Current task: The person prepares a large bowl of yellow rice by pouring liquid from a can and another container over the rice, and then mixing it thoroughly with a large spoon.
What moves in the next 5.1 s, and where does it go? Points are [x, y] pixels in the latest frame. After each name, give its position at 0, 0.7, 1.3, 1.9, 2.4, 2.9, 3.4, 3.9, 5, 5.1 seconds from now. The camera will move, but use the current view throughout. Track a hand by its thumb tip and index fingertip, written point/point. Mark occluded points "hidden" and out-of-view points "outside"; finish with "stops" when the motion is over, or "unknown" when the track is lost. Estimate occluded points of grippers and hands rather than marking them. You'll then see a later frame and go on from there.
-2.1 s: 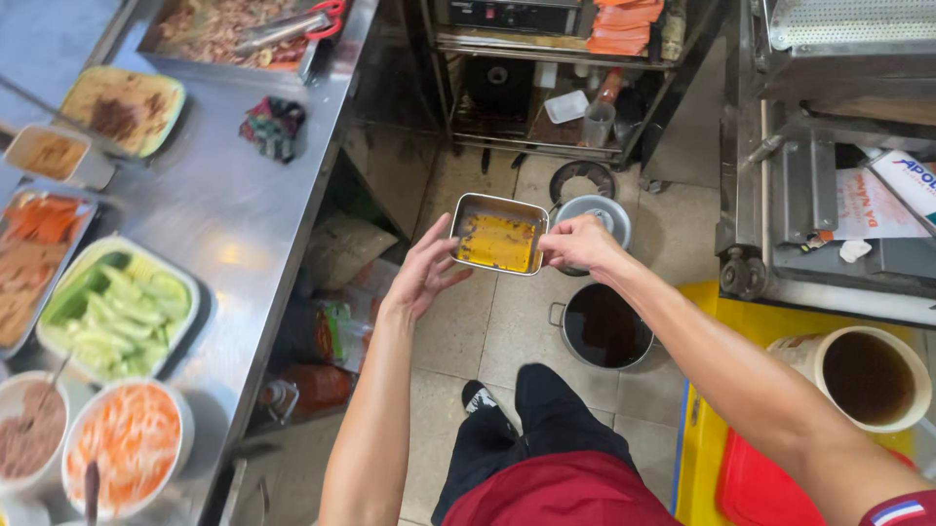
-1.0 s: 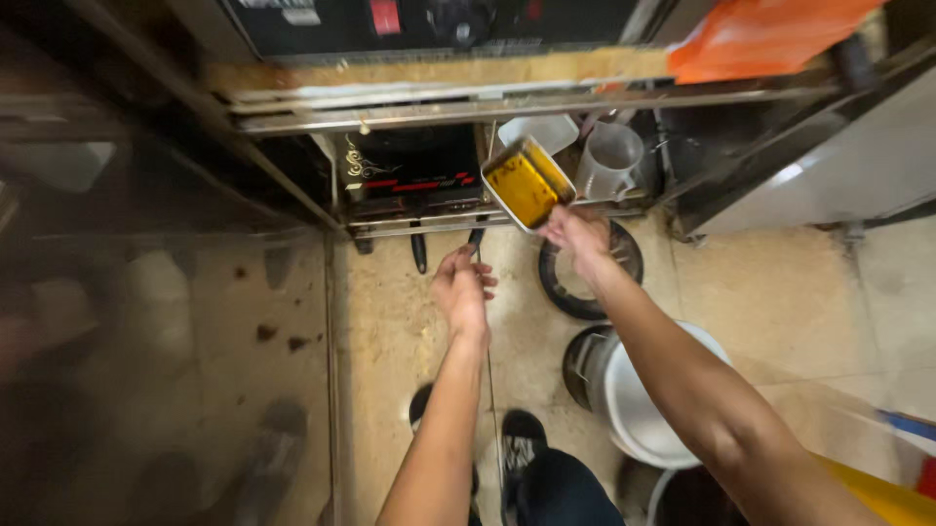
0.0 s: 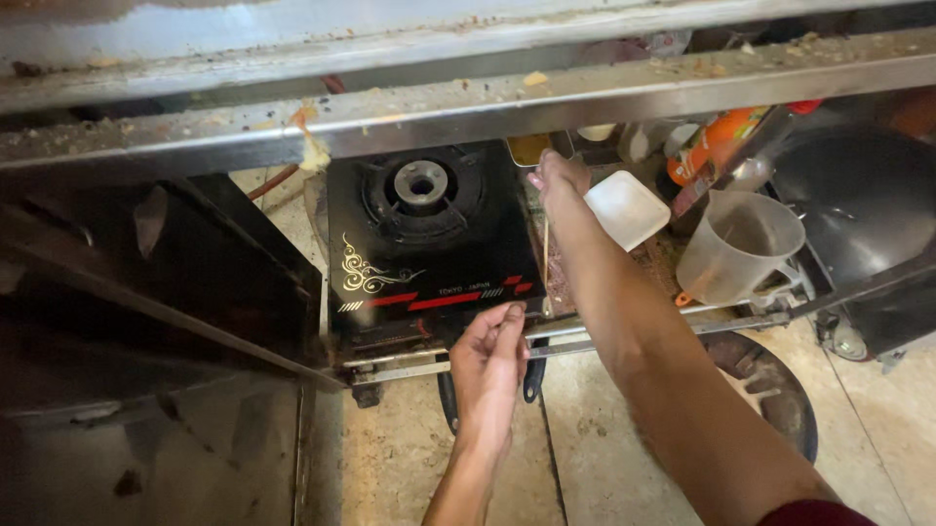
left hand: [518, 312]/[525, 312] [464, 341]/[477, 333] unknown
right hand: [542, 158]/[550, 158] [499, 210]/[492, 221] unknown

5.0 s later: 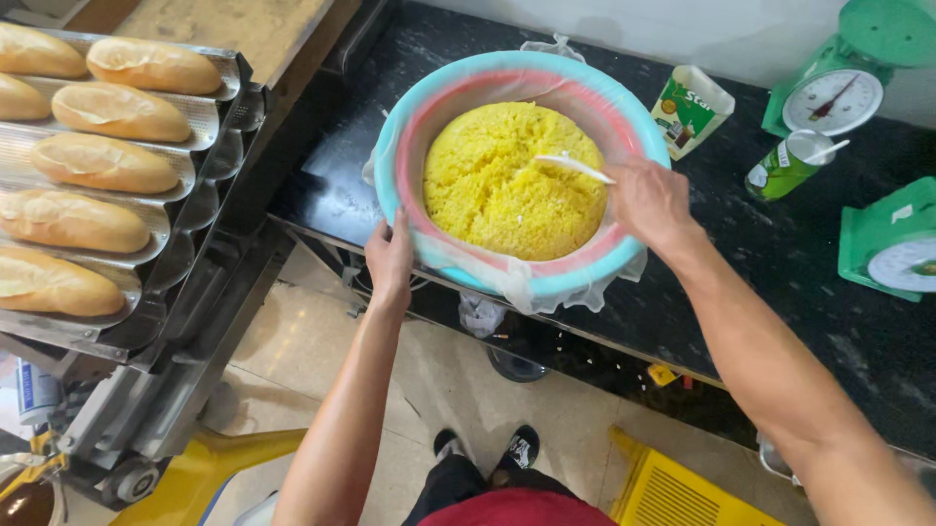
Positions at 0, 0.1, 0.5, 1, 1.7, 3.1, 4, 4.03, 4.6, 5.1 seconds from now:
blue basin with lined pink colander of yellow rice: [519, 178] [511, 180] [503, 174] [498, 163] [518, 176] outside outside outside outside outside
white plastic rice spoon: [576, 167] [573, 159] [617, 71] [587, 24] [545, 58] [410, 395] [408, 491] [405, 497] outside outside
left hand: [404, 213]/[400, 214] [391, 211]/[401, 219] [377, 223]/[393, 229] [380, 256]/[379, 258] [437, 241]/[434, 256] outside outside outside outside outside
right hand: [610, 186]/[600, 178] [606, 179]/[605, 171] [625, 98]/[630, 100] [589, 70]/[587, 78] [554, 72]/[560, 83] [423, 412]/[428, 401] [417, 483]/[415, 474] [416, 487]/[414, 478] outside outside

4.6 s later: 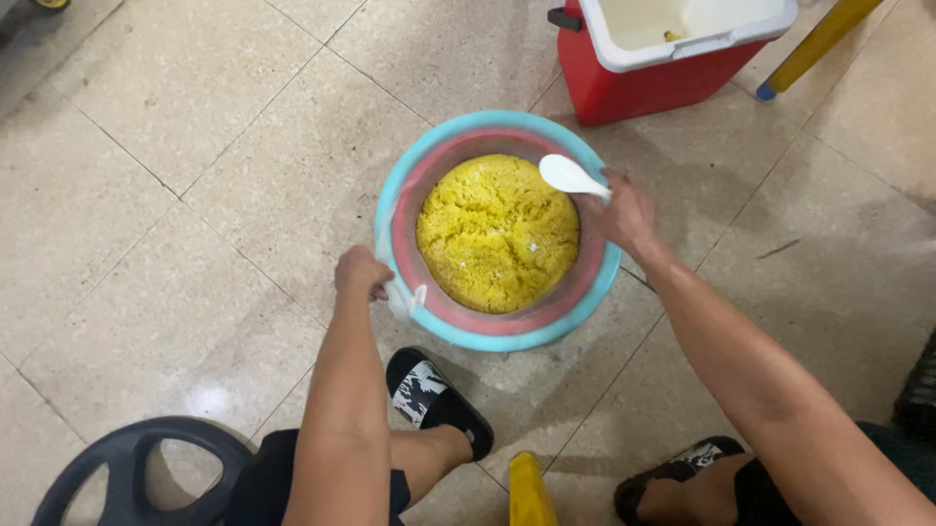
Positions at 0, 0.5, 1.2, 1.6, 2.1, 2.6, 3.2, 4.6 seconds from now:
blue basin with lined pink colander of yellow rice: [497, 231] [484, 227] [474, 213] [471, 210] [464, 214] [458, 216] [459, 216] [458, 224]
white plastic rice spoon: [572, 177] [465, 238] [435, 232] [411, 236] [408, 223] [412, 244] [404, 210] [442, 251]
left hand: [391, 274]/[380, 281] [353, 230]/[348, 221] [383, 216]/[366, 178] [390, 213]/[361, 173] [387, 209]/[361, 171] [388, 207]/[363, 170] [388, 210]/[364, 173] [391, 216]/[367, 179]
right hand: [581, 198]/[602, 174] [493, 248]/[473, 233] [462, 231]/[433, 219] [425, 244]/[416, 233] [421, 238]/[421, 225] [428, 247]/[423, 230] [427, 226]/[418, 214] [463, 266]/[457, 265]

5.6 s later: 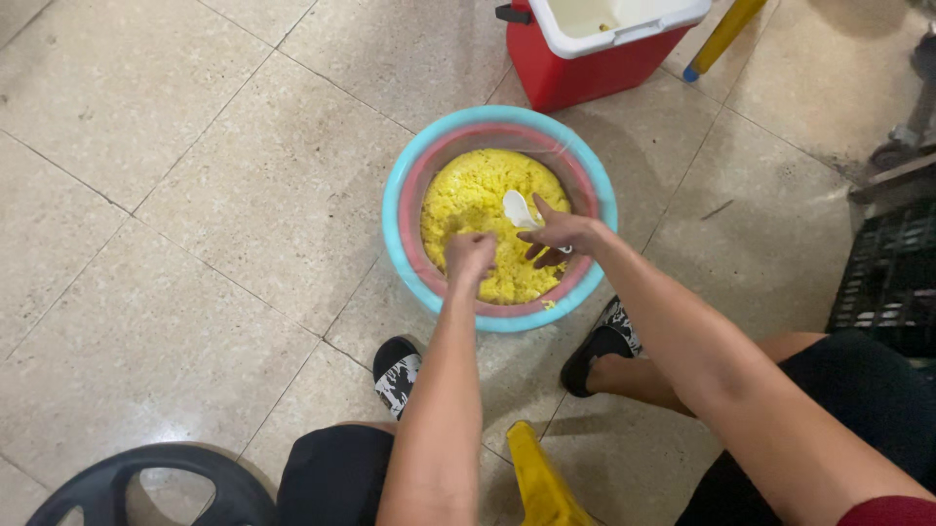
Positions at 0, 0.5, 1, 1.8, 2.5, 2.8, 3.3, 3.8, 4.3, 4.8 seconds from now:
blue basin with lined pink colander of yellow rice: [499, 218] [499, 218] [499, 218] [499, 218] [499, 218] [499, 218] [472, 210] [466, 196] [459, 193] [457, 191]
white plastic rice spoon: [522, 213] [513, 223] [508, 193] [488, 173] [474, 180] [490, 195] [491, 207] [444, 232] [415, 227] [416, 176]
left hand: [488, 231]/[484, 241] [504, 241]/[514, 244] [494, 211]/[508, 221] [484, 195]/[493, 202] [488, 205]/[492, 203] [511, 218]/[516, 218] [370, 207]/[360, 206] [366, 200]/[358, 191] [362, 195]/[353, 185] [361, 191]/[352, 181]
right hand: [521, 237]/[538, 193] [549, 222]/[552, 199] [545, 227]/[546, 194] [861, 403]/[875, 389] [802, 302]/[818, 266] [515, 206]/[520, 216] [519, 214]/[506, 199] [466, 233]/[453, 228] [437, 229]/[414, 224] [442, 191]/[429, 177]

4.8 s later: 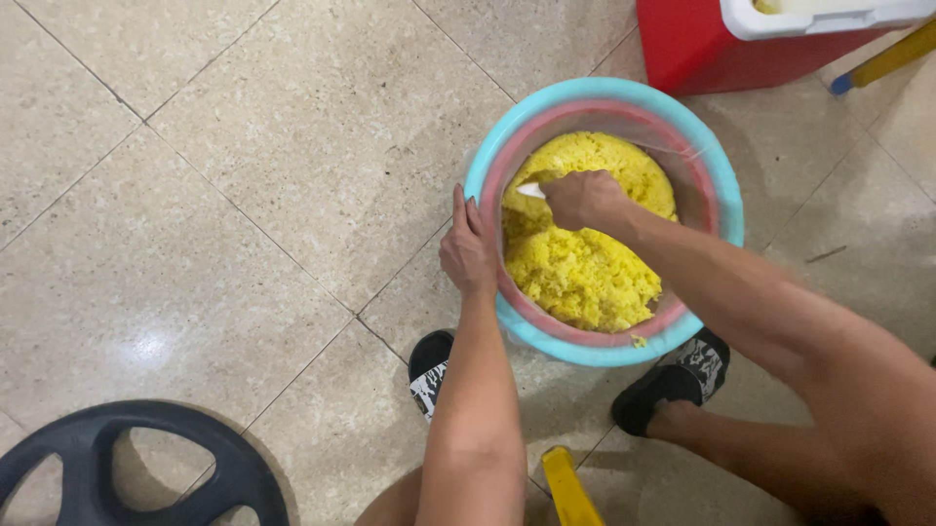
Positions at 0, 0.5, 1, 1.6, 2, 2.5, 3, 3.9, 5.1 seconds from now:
blue basin with lined pink colander of yellow rice: [600, 222] [598, 223] [598, 228] [597, 222] [577, 224] [598, 222] [608, 240] [619, 242] [618, 232]
white plastic rice spoon: [534, 190] [592, 196] [557, 205] [573, 252] [618, 212] [585, 261] [602, 273] [540, 222] [576, 245]
left hand: [473, 201]/[460, 186] [473, 199]/[460, 183] [473, 203]/[459, 187] [470, 199]/[456, 186] [455, 240]/[442, 236] [464, 275]/[444, 275] [483, 213]/[465, 204] [490, 214]/[473, 203] [488, 208]/[470, 199]
right hand: [566, 214]/[546, 193] [610, 216]/[599, 190] [582, 213]/[566, 193] [610, 261]/[568, 250] [645, 236]/[628, 209] [606, 281]/[593, 260] [634, 270]/[599, 262] [571, 240]/[549, 219] [611, 256]/[585, 234]

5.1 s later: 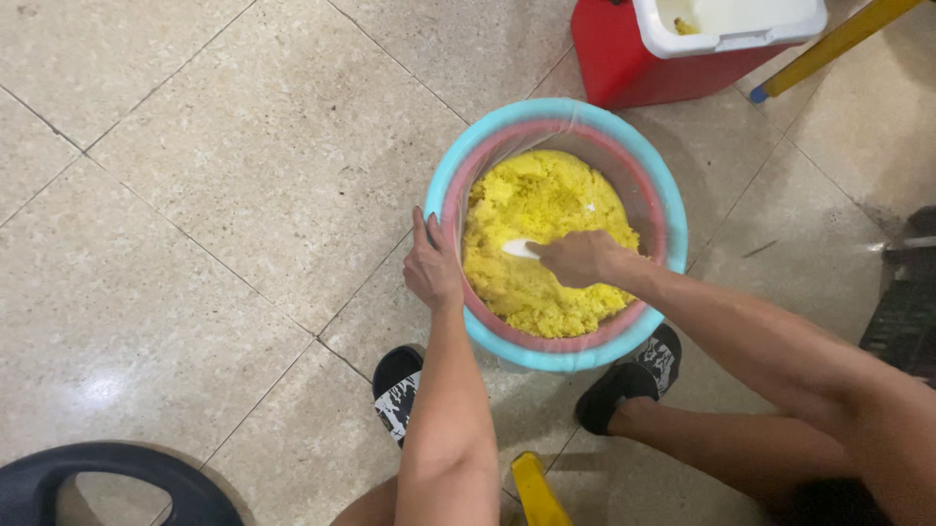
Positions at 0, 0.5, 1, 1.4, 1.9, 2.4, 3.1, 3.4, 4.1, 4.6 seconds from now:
white plastic rice spoon: [522, 248] [495, 236] [525, 184] [588, 176] [564, 190] [544, 235] [544, 255] [563, 314] [499, 267] [497, 293]
left hand: [434, 218]/[418, 210] [437, 218]/[422, 211] [438, 224]/[422, 217] [434, 225]/[419, 216] [432, 225]/[417, 218] [431, 233]/[426, 254] [421, 305]/[404, 312] [424, 228]/[408, 224] [421, 227]/[413, 220] [429, 225]/[412, 221]
right hand: [553, 257]/[530, 237] [520, 240]/[501, 228] [543, 200]/[534, 187] [595, 210]/[582, 195] [583, 209]/[568, 194] [569, 252]/[549, 231] [581, 274]/[559, 252] [592, 322]/[551, 305] [529, 265]/[500, 264] [518, 290]/[497, 286]

